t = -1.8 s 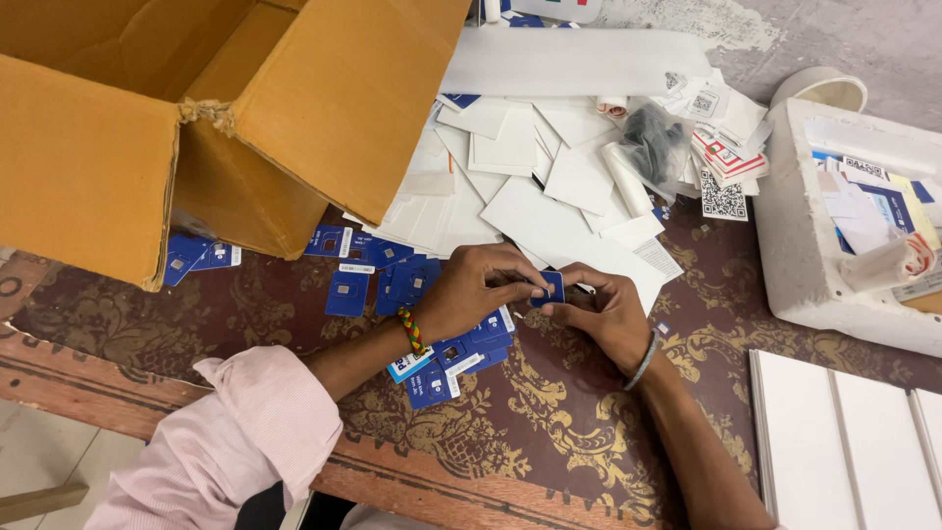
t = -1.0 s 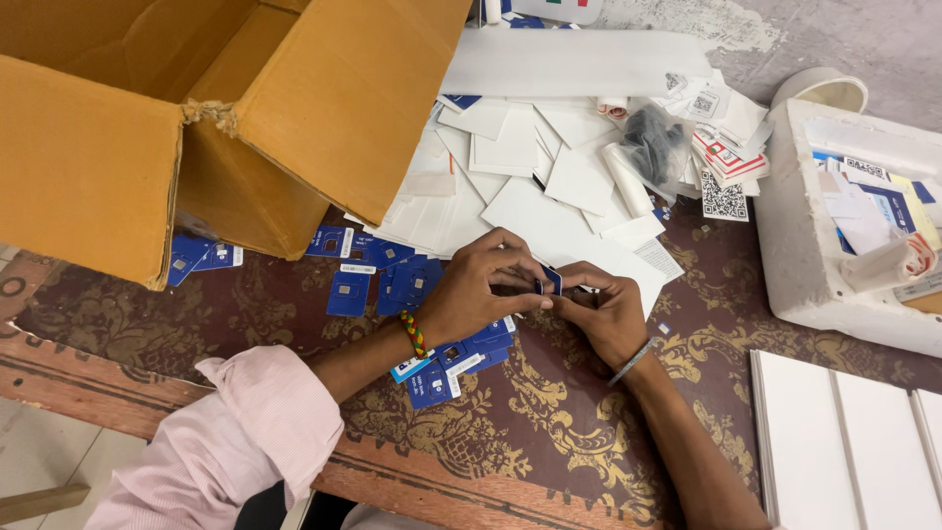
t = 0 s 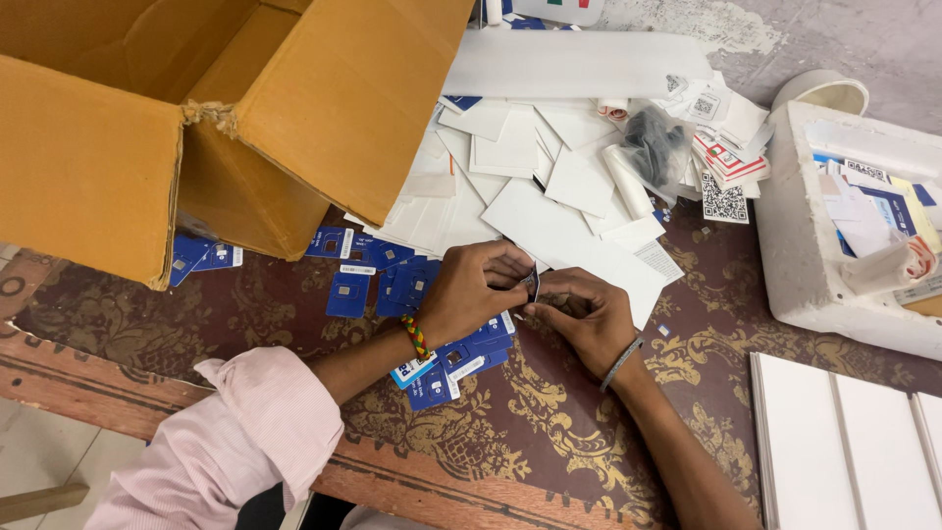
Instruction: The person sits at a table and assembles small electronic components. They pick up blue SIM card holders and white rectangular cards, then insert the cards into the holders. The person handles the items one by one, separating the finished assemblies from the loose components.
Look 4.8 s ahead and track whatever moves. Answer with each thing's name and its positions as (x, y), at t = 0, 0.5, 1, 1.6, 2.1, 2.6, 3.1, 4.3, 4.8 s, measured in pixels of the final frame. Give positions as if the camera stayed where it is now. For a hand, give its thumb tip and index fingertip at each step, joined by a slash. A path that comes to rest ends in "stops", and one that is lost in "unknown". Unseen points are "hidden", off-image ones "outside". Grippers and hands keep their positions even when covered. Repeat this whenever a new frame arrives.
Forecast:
left hand: (533, 287)/(530, 267) (524, 274)/(529, 253) (524, 275)/(534, 240) (526, 276)/(525, 231) (524, 274)/(517, 235) (525, 273)/(510, 234) (525, 268)/(505, 229) (527, 283)/(518, 240) (497, 284)/(545, 254)
right hand: (532, 309)/(528, 290) (528, 308)/(531, 285) (526, 309)/(529, 289) (553, 296)/(547, 281) (558, 284)/(549, 278) (557, 286)/(542, 272) (563, 282)/(547, 269) (540, 293)/(534, 276) (553, 321)/(530, 289)

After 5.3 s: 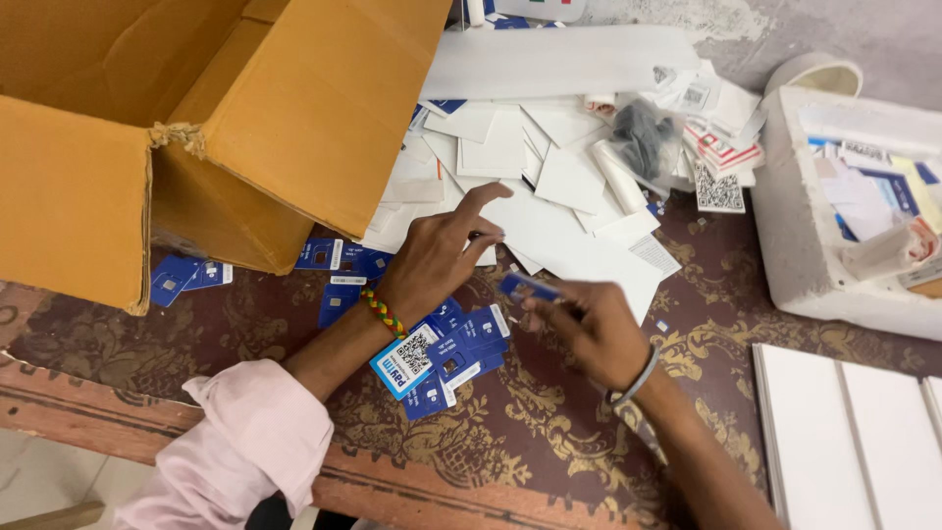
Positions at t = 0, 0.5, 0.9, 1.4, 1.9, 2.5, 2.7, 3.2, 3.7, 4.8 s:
blue SIM card holder: (527, 290) (551, 256) stops
tiny SIM chip: hidden (511, 264) (529, 286) stops
left hand: (493, 236)/(501, 189) (514, 272)/(511, 244) (525, 294)/(527, 264) (524, 291)/(527, 265) (522, 289)/(508, 256) (518, 296)/(523, 271) (519, 298)/(523, 275) (518, 298)/(519, 274) (520, 293)/(524, 247) (521, 298)/(533, 281)
right hand: (535, 309)/(527, 310) (562, 275)/(564, 242) (539, 296)/(534, 288) stops

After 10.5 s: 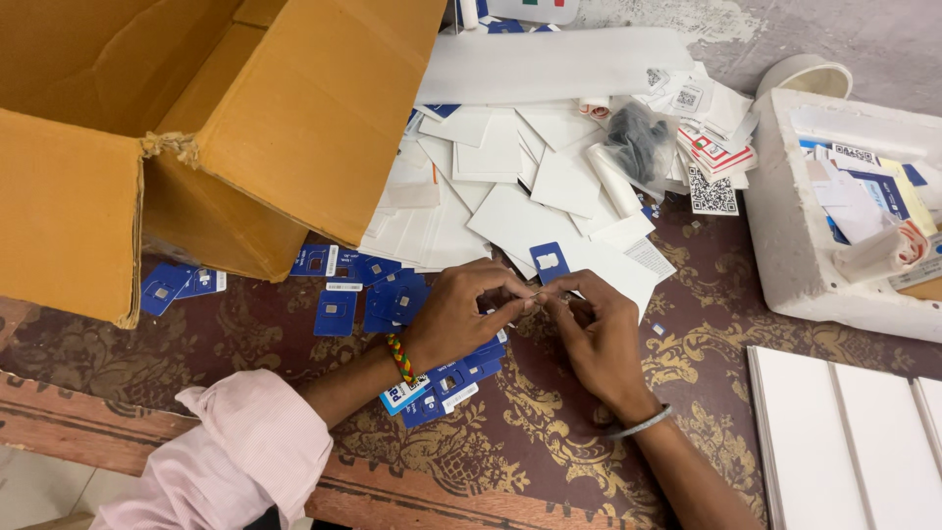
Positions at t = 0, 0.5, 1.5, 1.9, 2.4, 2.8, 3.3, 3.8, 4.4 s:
left hand: (527, 306)/(528, 296) (526, 298)/(527, 289) (516, 303)/(531, 291) (520, 300)/(526, 291) (527, 302)/(533, 288) (521, 322)/(525, 321) (525, 301)/(531, 290) (533, 303)/(538, 293) (528, 303)/(528, 295)
right hand: (551, 301)/(545, 291) (544, 304)/(534, 298) (551, 301)/(539, 300) (548, 298)/(540, 298) (551, 303)/(540, 291) (551, 321)/(542, 306) (553, 303)/(541, 284) stops

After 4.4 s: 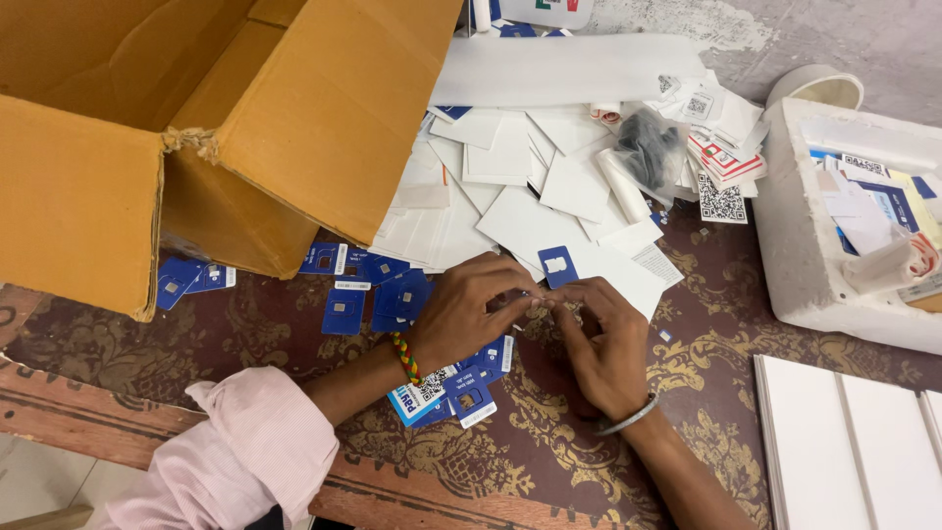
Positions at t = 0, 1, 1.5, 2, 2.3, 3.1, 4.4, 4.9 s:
right hand: (562, 307)/(555, 296) (567, 297)/(557, 293) (566, 299)/(552, 292) (564, 303)/(551, 296) (563, 303)/(562, 290) (567, 303)/(559, 290) (558, 316)/(560, 305) (621, 287)/(616, 268)

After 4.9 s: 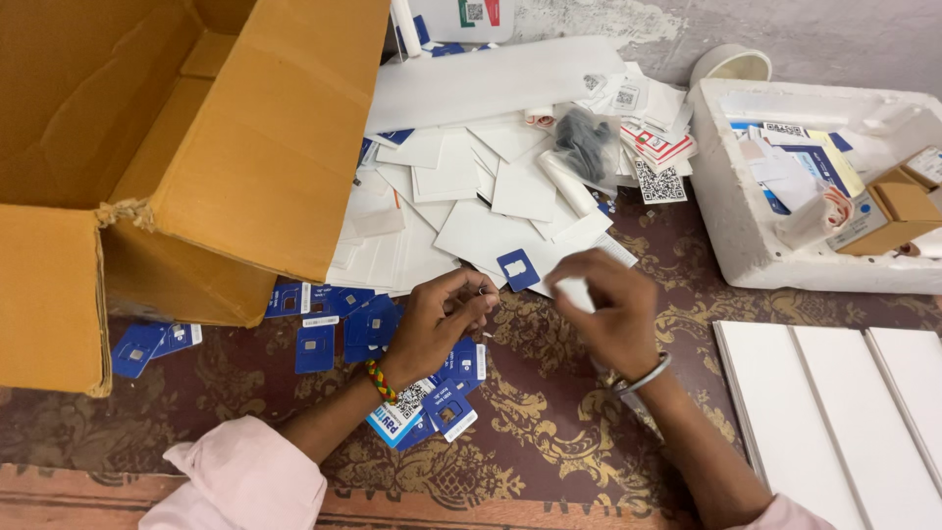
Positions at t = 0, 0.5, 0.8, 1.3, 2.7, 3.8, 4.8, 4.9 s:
left hand: (494, 298)/(496, 299) (493, 305)/(504, 307) (508, 330)/(502, 339) (504, 318)/(493, 342) (516, 328)/(516, 338) (519, 349)/(516, 343) stops
right hand: (569, 279)/(561, 262) (540, 302)/(532, 277) (507, 337)/(499, 325) (565, 296)/(550, 285) (545, 299)/(542, 274) (845, 222)/(864, 217) (831, 227)/(852, 225) (832, 226)/(852, 223)

